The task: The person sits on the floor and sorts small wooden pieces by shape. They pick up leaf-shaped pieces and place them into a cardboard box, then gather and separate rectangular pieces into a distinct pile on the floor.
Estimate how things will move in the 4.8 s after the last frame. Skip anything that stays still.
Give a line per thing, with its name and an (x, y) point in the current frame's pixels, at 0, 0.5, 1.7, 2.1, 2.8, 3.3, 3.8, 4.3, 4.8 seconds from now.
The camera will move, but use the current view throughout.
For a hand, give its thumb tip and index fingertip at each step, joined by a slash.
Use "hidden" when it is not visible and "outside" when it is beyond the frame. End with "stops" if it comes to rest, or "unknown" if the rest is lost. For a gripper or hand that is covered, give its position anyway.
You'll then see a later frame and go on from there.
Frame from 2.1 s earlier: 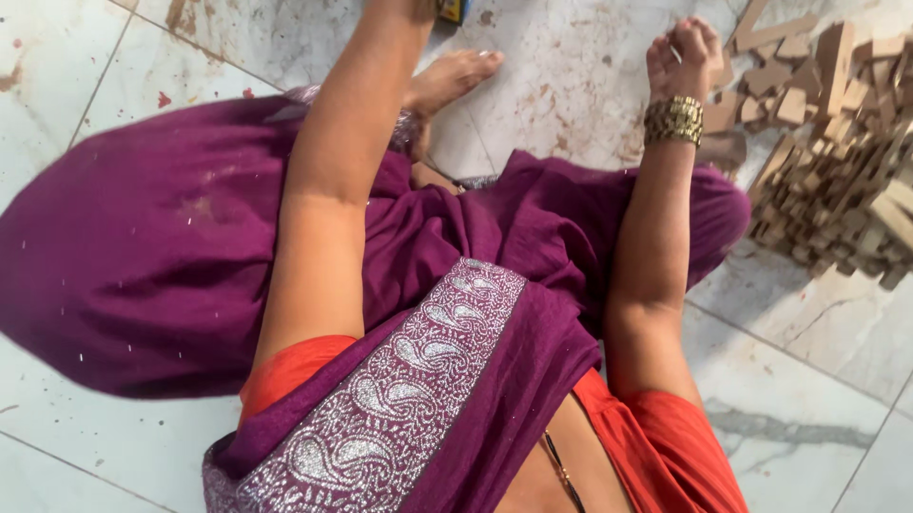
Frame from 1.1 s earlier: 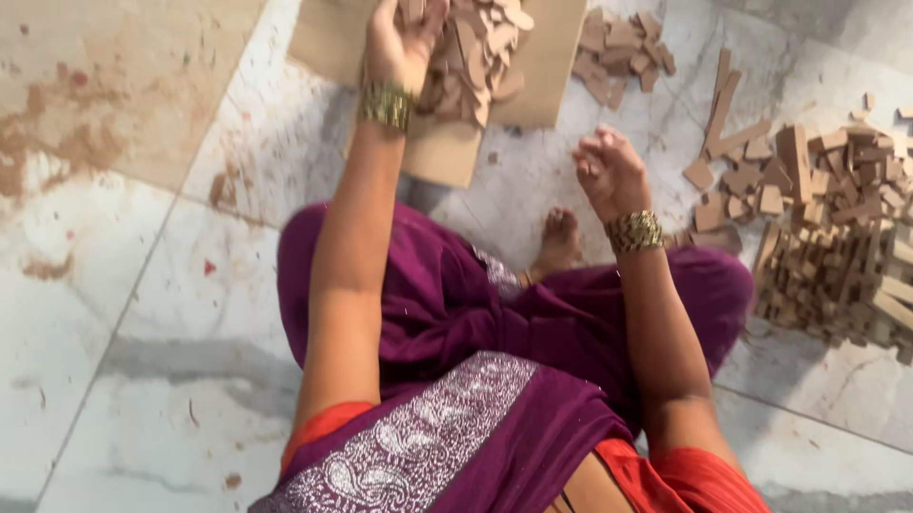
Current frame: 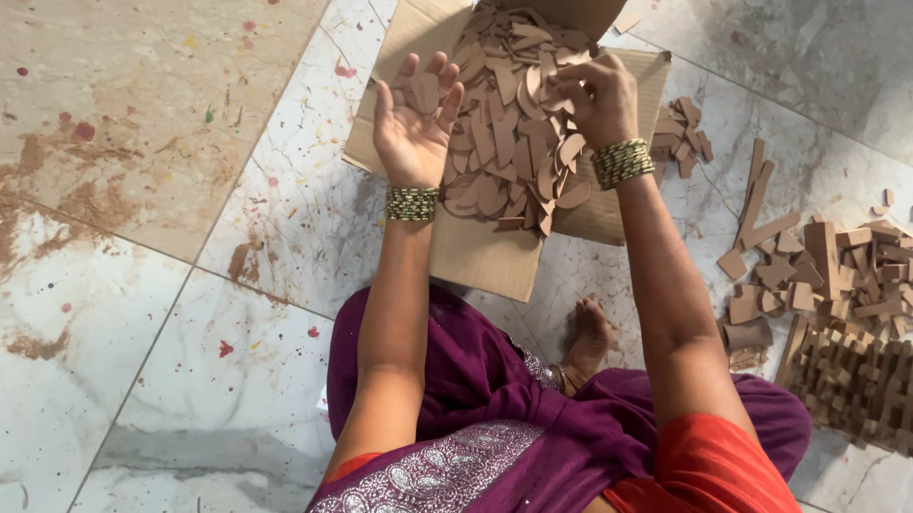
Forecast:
handful of small flat wooden pieces: (419, 93) (443, 96) (476, 101) (454, 114) (426, 117) (436, 119) (435, 116) (438, 116) (413, 109)
left hand: (379, 85)/(413, 59) (426, 83)/(433, 61) (440, 84)/(469, 66) (427, 94)/(450, 78) (387, 97)/(417, 80) (399, 97)/(429, 83) (395, 95)/(426, 80) (399, 97)/(428, 82) (371, 94)/(402, 76)
right hand: (569, 80)/(564, 70) (624, 66)/(608, 67) (523, 74)/(523, 71) (578, 75)/(585, 40) (462, 166)/(456, 115) (585, 115)/(580, 99) (565, 112)/(550, 110) (603, 112)/(598, 101) (535, 102)/(532, 95)

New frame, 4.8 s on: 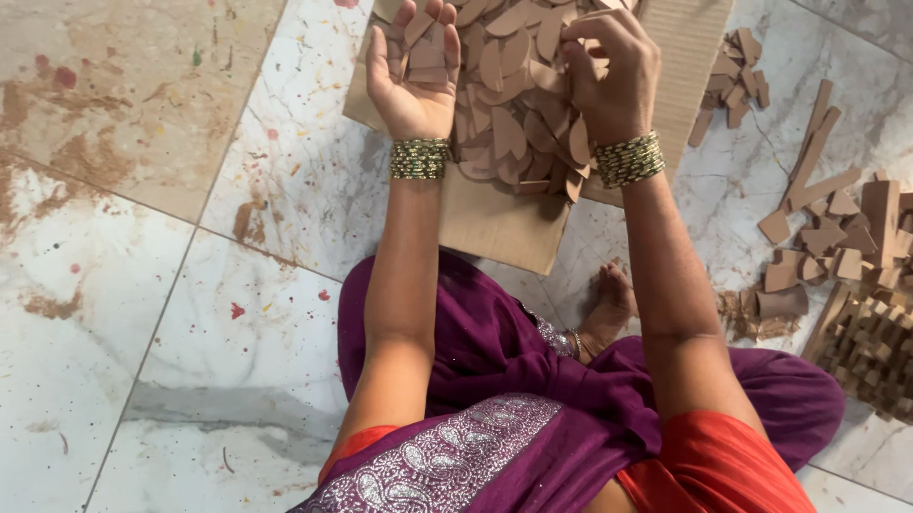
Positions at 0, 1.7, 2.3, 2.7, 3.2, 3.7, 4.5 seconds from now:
handful of small flat wooden pieces: (424, 50) (452, 45) (457, 46) (490, 51) (582, 132) (663, 194) (656, 114)
left hand: (375, 32)/(409, 8) (401, 17)/outside (403, 19)/outside (443, 24)/outside (458, 61)/(514, 22) (313, 27)/(312, 13) (411, 56)/(416, 36)
right hand: (568, 42)/(565, 33) (571, 9)/(585, 5) (489, 100)/(493, 62) (582, 83)/(537, 59) (619, 100)/(586, 82) (702, 156)/(686, 157) (704, 75)/(679, 57)

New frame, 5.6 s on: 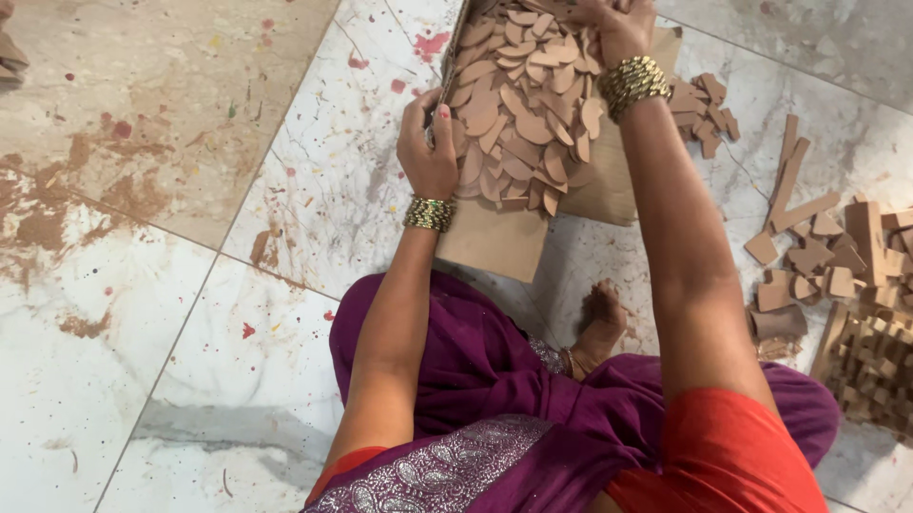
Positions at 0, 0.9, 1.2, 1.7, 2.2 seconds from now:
right hand: (579, 9)/(586, 11) outside outside (550, 30)/(564, 10) (532, 29)/(543, 17)

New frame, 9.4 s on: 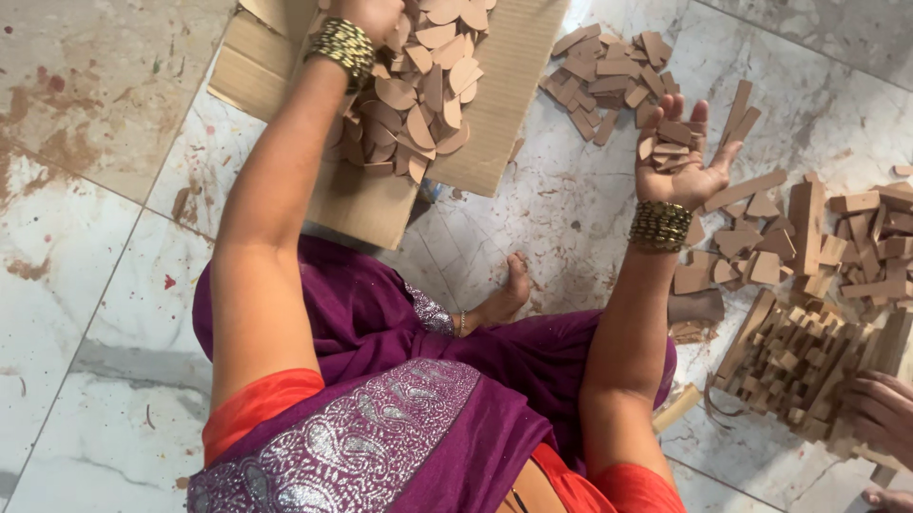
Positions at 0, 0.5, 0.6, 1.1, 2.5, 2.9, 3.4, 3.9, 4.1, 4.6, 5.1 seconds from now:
handful of small flat wooden pieces: (671, 145) (634, 140) (622, 139) (604, 143) (695, 145) (693, 143) (695, 144) (682, 147) (682, 142) (660, 140) (610, 95)
left hand: (393, 9)/(393, 8) (479, 21)/(485, 16) (524, 39)/(530, 32) (570, 75)/(587, 72) (374, 3)/outside (423, 72)/(406, 28) (440, 119)/(444, 100) (534, 190)/(544, 171) (509, 154)/(519, 137) (461, 157)/(448, 125) (417, 89)/(384, 29)
right hand: (747, 139)/(704, 103) (716, 130)/(660, 85) (701, 126)/(643, 87) (663, 129)/(624, 94) (775, 155)/(735, 108) (771, 150)/(724, 108) (775, 152)/(728, 109) (758, 151)/(714, 110) (756, 147)/(714, 105) (743, 143)/(694, 91) (697, 102)/(635, 36)

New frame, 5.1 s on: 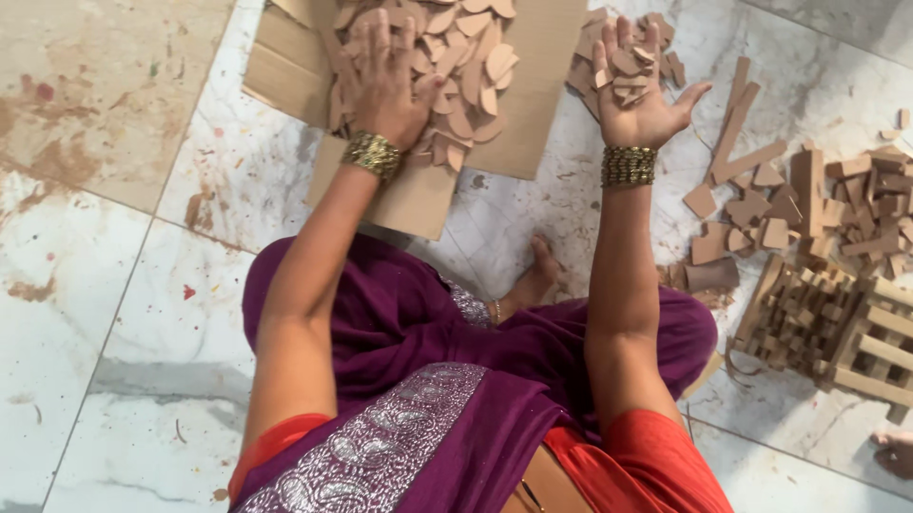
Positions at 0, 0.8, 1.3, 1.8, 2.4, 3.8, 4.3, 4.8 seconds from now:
open cardboard box of leaf-shaped wooden pieces: (422, 60) (422, 60) (422, 60) (415, 67) (420, 51) (325, 116) stops
left hand: (440, 79)/(405, 19) (419, 77)/(360, 17) (354, 76)/(283, 42) (231, 97)/(276, 81) (323, 107)/(312, 130) (273, 80)/(164, 78) unknown
right hand: (715, 78)/(653, 17) outside (587, 116)/(545, 77) (520, 112)/(494, 82) (475, 114)/(454, 98) (718, 226)/(699, 209) (756, 270)/(735, 254) (577, 239)/(587, 218)

